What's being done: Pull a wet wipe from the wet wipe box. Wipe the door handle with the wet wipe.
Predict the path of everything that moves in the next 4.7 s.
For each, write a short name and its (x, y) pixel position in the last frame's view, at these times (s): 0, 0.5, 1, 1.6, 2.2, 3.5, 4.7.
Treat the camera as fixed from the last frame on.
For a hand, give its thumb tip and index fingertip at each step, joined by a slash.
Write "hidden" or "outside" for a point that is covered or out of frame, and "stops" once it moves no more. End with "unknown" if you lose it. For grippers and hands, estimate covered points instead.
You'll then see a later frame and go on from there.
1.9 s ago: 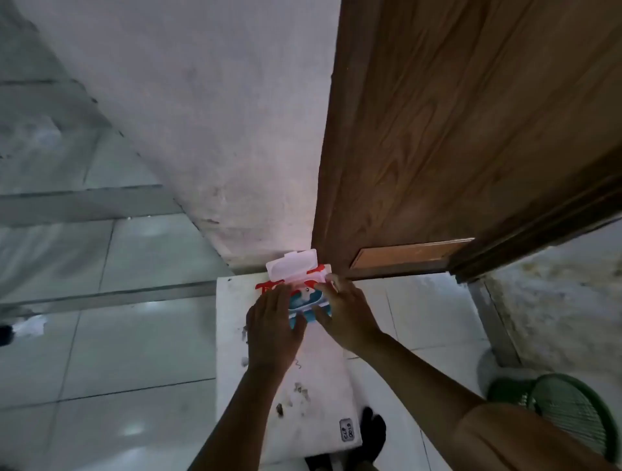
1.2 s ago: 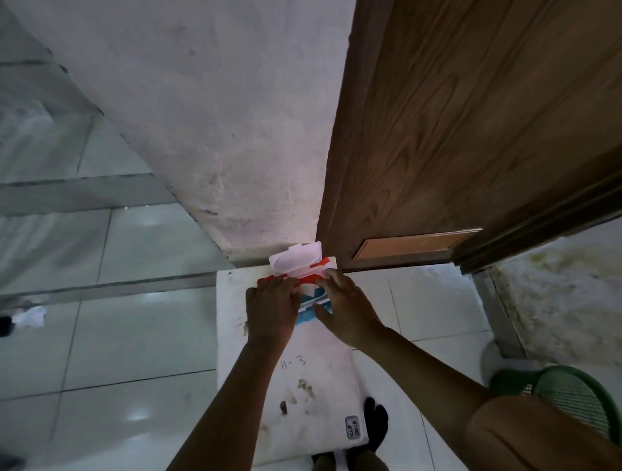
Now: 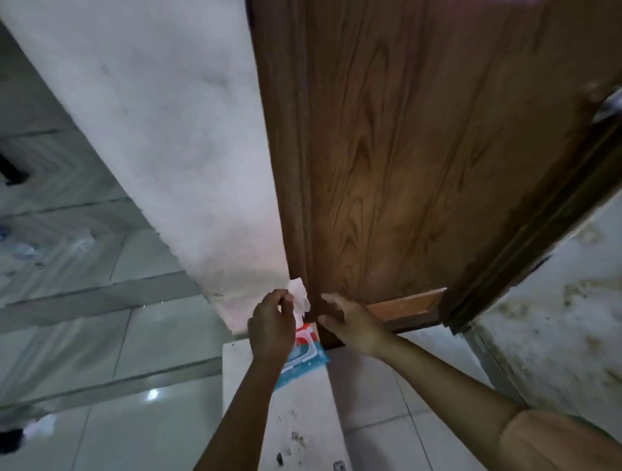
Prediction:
white wet wipe: (298, 299) (490, 214) outside outside outside (620, 115) outside
left hand: (286, 293)/(288, 293) (480, 201)/(486, 203) outside outside outside (620, 111)/outside (586, 101)/(621, 72)
right hand: (316, 314)/(318, 291) (498, 212)/(495, 224) outside outside outside outside outside

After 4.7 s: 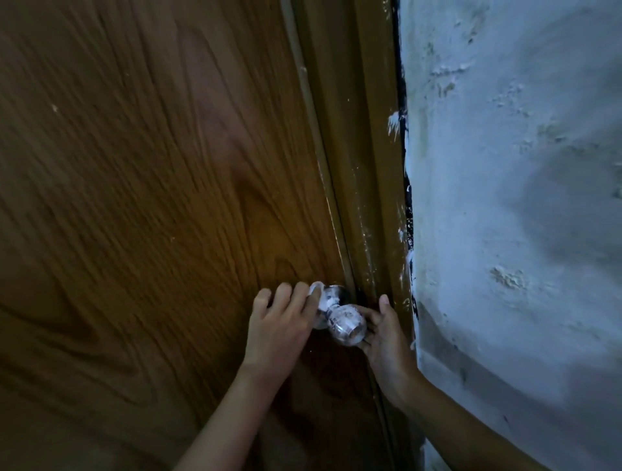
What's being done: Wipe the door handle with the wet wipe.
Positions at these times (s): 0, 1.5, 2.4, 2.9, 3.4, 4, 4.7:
white wet wipe: (322, 297) (339, 281) (345, 282) (309, 306) (325, 302) (319, 319) (327, 301)
left hand: (294, 318)/(306, 284) (319, 307)/(332, 286) (327, 314)/(340, 289) (288, 325)/(300, 303) (304, 314)/(318, 294) (294, 333)/(303, 318) (305, 317)/(320, 298)

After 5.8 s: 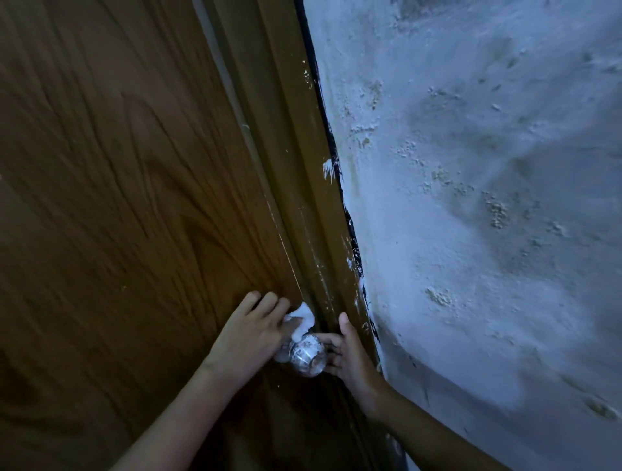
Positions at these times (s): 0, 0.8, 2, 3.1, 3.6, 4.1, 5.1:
white wet wipe: (301, 320) (279, 352) (303, 323) (291, 326) (310, 315) (286, 338) (278, 331)
left hand: (271, 350)/(291, 321) (251, 360)/(267, 346) (278, 355)/(296, 325) (253, 357)/(279, 330) (277, 359)/(296, 327) (248, 379)/(277, 345) (267, 349)/(279, 329)
right hand: (340, 318)/(303, 340) (340, 315)/(303, 341) (340, 317)/(302, 342) (339, 315)/(303, 339) (340, 314)/(306, 337) (340, 315)/(304, 343) (291, 338)/(280, 311)

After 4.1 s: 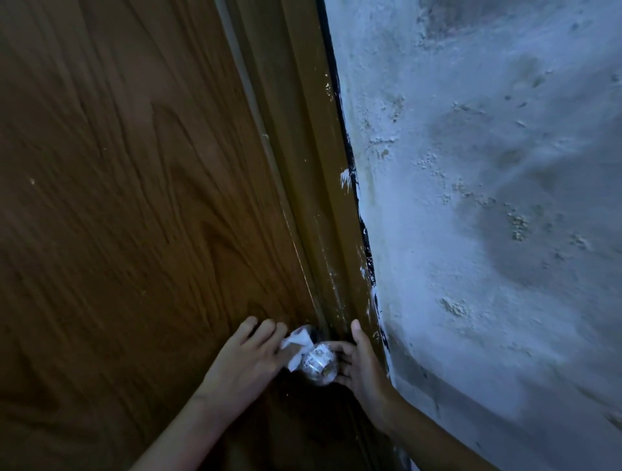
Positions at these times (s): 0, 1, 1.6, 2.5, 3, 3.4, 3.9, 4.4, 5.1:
white wet wipe: (297, 346) (293, 338) (299, 321) (291, 340) (314, 341) (287, 352) (286, 347) (316, 338) (304, 371)
left hand: (260, 386)/(288, 353) (281, 357)/(293, 337) (272, 364)/(267, 320) (281, 361)/(259, 286) (282, 358)/(258, 286) (280, 358)/(259, 287) (280, 356)/(260, 289) stops
right hand: (351, 323)/(315, 351) (307, 345)/(295, 318) (307, 316)/(297, 314) (278, 350)/(289, 339) (317, 331)/(318, 352) (283, 363)/(283, 365) (280, 371)/(278, 358) (318, 332)/(306, 348) (337, 332)/(312, 348)

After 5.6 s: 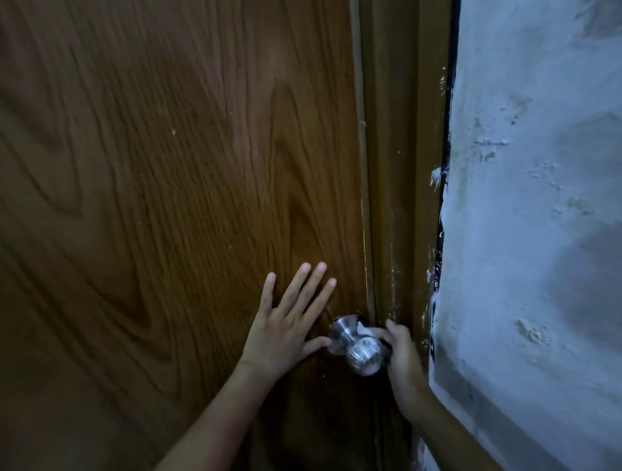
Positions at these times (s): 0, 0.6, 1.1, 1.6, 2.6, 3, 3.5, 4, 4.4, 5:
white wet wipe: (363, 330) (341, 329) (343, 332) (360, 330) (375, 333) (378, 341) (378, 342) (373, 334) (375, 335) (368, 345)
right hand: (382, 321)/(357, 333) (339, 338)/(334, 341) (341, 342)/(335, 348) (370, 326)/(353, 338) (382, 331)/(366, 324) (385, 335)/(371, 336) (383, 334)/(368, 328) (371, 354)/(361, 327) (384, 358)/(369, 329) (377, 405)/(361, 360)

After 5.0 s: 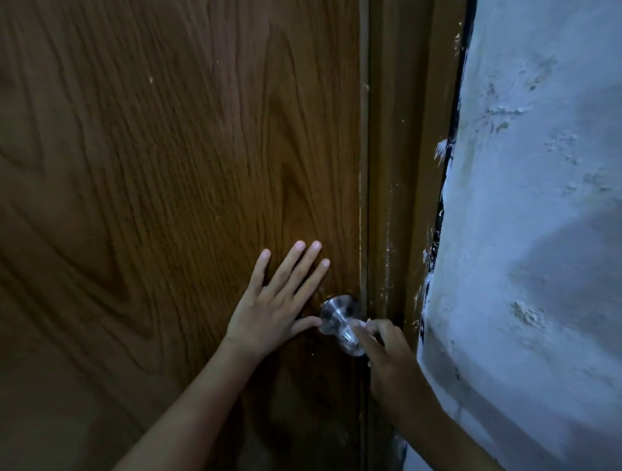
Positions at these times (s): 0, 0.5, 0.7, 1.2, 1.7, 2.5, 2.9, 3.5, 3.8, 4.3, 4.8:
white wet wipe: (358, 324) (366, 316) (357, 312) (352, 319) (344, 330) (352, 314) (345, 310) (334, 305) (329, 303) (366, 320) (368, 325)
right hand: (364, 383)/(350, 338) (368, 338)/(354, 320) (361, 328)/(352, 307) (353, 364)/(342, 334) (348, 358)/(335, 341) (355, 348)/(346, 324) (344, 368)/(340, 358) (346, 371)/(344, 358) (332, 331)/(324, 316) (367, 319)/(353, 312) (373, 327)/(356, 310)

